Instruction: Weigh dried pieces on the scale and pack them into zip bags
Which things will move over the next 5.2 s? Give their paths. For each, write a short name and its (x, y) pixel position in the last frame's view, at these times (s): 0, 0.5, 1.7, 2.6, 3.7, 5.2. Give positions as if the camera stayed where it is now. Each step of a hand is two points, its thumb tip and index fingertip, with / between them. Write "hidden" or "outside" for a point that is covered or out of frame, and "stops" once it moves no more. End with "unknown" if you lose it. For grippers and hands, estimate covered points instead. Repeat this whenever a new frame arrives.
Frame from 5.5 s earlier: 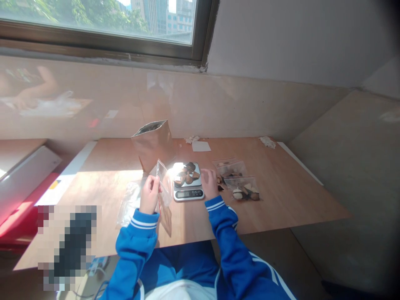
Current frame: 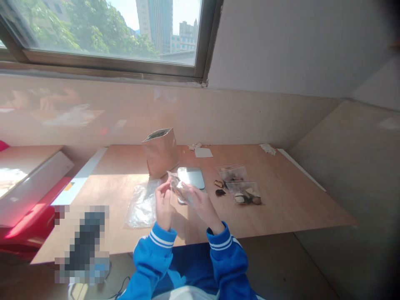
clear zip bag: (181, 190) (189, 191) (188, 199) (192, 200) (192, 202) (193, 204)
handful of brown dried slices: (181, 191) (189, 194) (188, 204) (192, 202) (192, 204) (193, 205)
right hand: (190, 189)/(181, 182) (198, 189)/(193, 178) (207, 189)/(204, 185) (211, 193)/(207, 193) (207, 194)/(206, 193) (201, 197)/(200, 198)

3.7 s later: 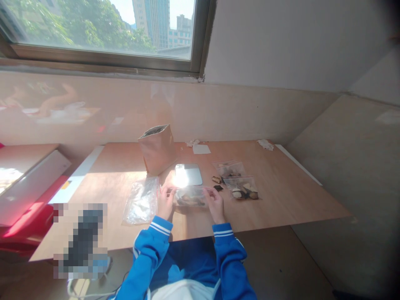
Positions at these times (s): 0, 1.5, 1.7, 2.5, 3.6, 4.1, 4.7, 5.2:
clear zip bag: (189, 198) (190, 199) (190, 201) (190, 201) (198, 201) (246, 201) (251, 196) (251, 196)
handful of brown dried slices: (189, 200) (190, 201) (190, 202) (190, 205) (199, 207) (246, 206) (252, 201) (252, 201)
brown paper pouch with red label: (157, 150) (157, 150) (157, 150) (157, 150) (157, 150) (157, 150) (160, 154) (165, 164)
small bunch of dark dried slices: (217, 184) (217, 184) (217, 184) (217, 184) (217, 184) (217, 184) (217, 184) (203, 177)
left hand: (176, 189)/(176, 189) (185, 193)/(184, 194) (187, 195)/(186, 195) (189, 195)/(188, 195) (181, 186)/(186, 187) (153, 175)/(136, 168) (157, 173)/(152, 168) (155, 172)/(153, 167)
right hand: (204, 189)/(203, 189) (198, 193)/(198, 194) (195, 195)/(195, 196) (189, 196)/(191, 197) (222, 185)/(211, 195) (264, 182)/(264, 185) (222, 184)/(221, 175) (212, 181)/(208, 180)

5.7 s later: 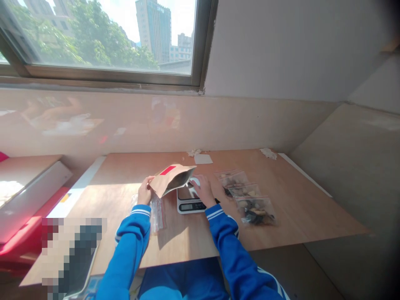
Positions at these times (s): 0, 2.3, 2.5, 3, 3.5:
tan dried slice: hidden hidden hidden (175, 181) (186, 186)

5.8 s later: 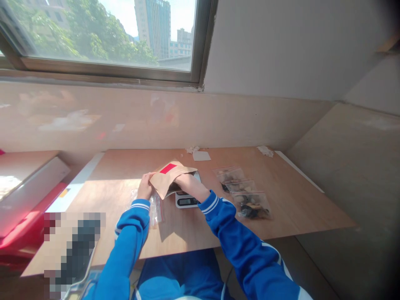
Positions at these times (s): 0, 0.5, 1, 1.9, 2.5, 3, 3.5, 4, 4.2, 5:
brown paper pouch with red label: (169, 178) (167, 172) (168, 171) (167, 174) (168, 175) (169, 177) (169, 177) (165, 167) stops
dark dried slice: hidden (200, 164) (195, 174) stops
small thin dried slice: hidden hidden hidden hidden hidden hidden hidden (198, 166) (200, 177) (195, 180)

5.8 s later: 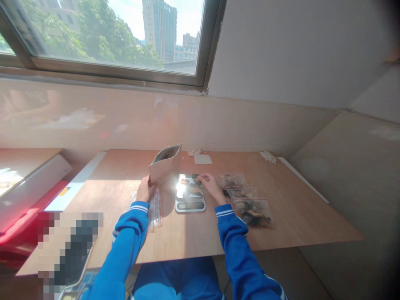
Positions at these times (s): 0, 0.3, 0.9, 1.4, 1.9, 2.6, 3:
small thin dried slice: (198, 179) (197, 177) (199, 178) (199, 179) (197, 176) (208, 187) (208, 190)
right hand: (198, 176)/(199, 178) (198, 174)/(196, 178) (202, 173)/(201, 177) (202, 171)/(201, 176) (198, 169)/(199, 174) (211, 184)/(211, 188) (209, 187)/(209, 191)

